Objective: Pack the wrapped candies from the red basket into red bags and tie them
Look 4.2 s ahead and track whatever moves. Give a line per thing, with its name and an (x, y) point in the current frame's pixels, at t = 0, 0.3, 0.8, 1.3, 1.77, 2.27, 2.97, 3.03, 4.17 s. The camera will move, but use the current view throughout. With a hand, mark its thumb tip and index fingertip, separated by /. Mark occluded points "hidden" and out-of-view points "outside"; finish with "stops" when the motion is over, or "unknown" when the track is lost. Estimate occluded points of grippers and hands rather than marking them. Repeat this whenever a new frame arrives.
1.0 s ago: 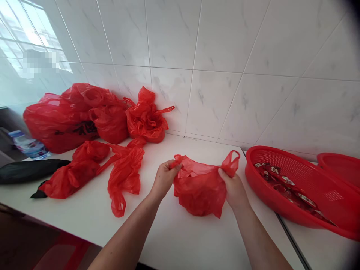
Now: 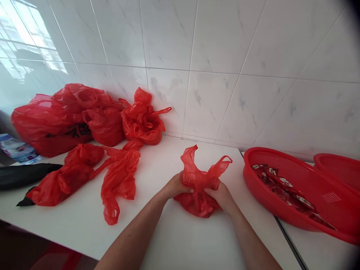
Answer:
red plastic bag with candies: (199, 191) (201, 186) (197, 191) (196, 184) (194, 187) (193, 193) (195, 200) stops
left hand: (196, 189)/(196, 178) (195, 178)/(194, 178) (192, 180)/(190, 175) (181, 166)/(182, 167) (180, 165)/(181, 166) unknown
right hand: (206, 187)/(205, 179) (214, 179)/(214, 178) (210, 175)/(208, 169) (214, 164)/(213, 169) (208, 167)/(209, 176) (192, 173)/(189, 178) (196, 168)/(193, 172) (195, 169)/(191, 170) (203, 172)/(198, 168)

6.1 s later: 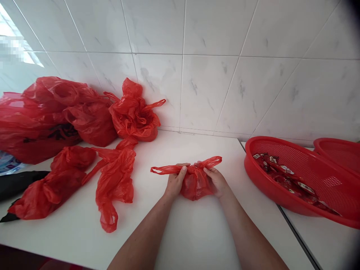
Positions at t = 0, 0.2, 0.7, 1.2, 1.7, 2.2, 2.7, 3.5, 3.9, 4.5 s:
red plastic bag with candies: (195, 182) (195, 183) (193, 187) (193, 194) (195, 194) (196, 193) (194, 195) (193, 194) stops
right hand: (204, 168)/(200, 163) (204, 170)/(201, 164) (203, 169)/(201, 171) (192, 176)/(186, 177) (191, 178)/(188, 178) (196, 174)/(197, 177) (194, 177)/(195, 175) (195, 179)/(192, 174) (196, 176)/(196, 176) (200, 172)/(201, 169)

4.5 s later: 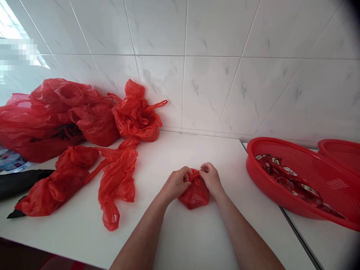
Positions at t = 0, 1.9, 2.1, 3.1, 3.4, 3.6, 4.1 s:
red plastic bag with candies: (194, 192) hidden (57, 193) (73, 199) stops
empty red plastic bag: (118, 181) (118, 181) (118, 181) (166, 169) (178, 167) (167, 167) (177, 151)
right hand: (201, 173)/(202, 169) (201, 169)/(201, 169) (200, 170)/(201, 169) (210, 166)/(222, 158) (222, 166)/(223, 165) (223, 166)/(225, 166) (227, 168)/(227, 168)

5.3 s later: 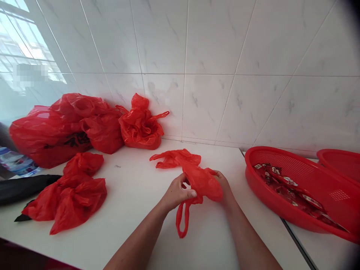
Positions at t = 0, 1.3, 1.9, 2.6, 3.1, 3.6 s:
red plastic bag: (201, 184) (187, 184) (196, 182) (194, 186) (190, 192) (199, 195)
left hand: (198, 193)/(197, 182) (175, 174)/(177, 174) (166, 175)/(164, 168) (180, 182)/(181, 184) (179, 177)/(179, 175) (175, 179)/(174, 178)

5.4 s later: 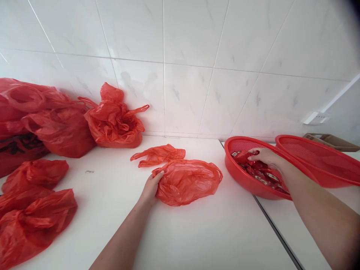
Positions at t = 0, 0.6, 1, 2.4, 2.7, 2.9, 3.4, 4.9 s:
handful of wrapped candies: hidden (245, 163) (257, 160) (188, 184) stops
handful of wrapped candies: hidden hidden hidden hidden hidden hidden (248, 161) (181, 178)
left hand: (165, 171)/(167, 171) (165, 171)/(167, 171) (165, 171)/(167, 171) (166, 173)/(172, 171) (166, 173)/(171, 172) (166, 173)/(171, 172) (169, 176)/(174, 171) (162, 172)/(165, 167)

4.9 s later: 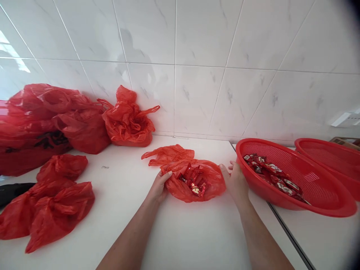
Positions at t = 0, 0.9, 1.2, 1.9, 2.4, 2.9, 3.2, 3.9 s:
red plastic bag: (195, 181) (197, 165) (198, 172) (197, 177) (191, 177) (191, 185) (191, 190) (193, 193)
left hand: (172, 171)/(175, 166) (159, 146)/(157, 146) (159, 145)/(156, 144) (183, 174)/(182, 168) (170, 169)/(172, 166) (173, 173)/(176, 169) (172, 171)/(174, 169) (171, 171)/(175, 173)
right hand: (222, 166)/(230, 161) (262, 145)/(261, 146) (257, 154)/(256, 144) (201, 175)/(201, 171) (211, 169)/(207, 167) (208, 179)/(208, 175) (207, 175)/(205, 172) (204, 180)/(204, 176)

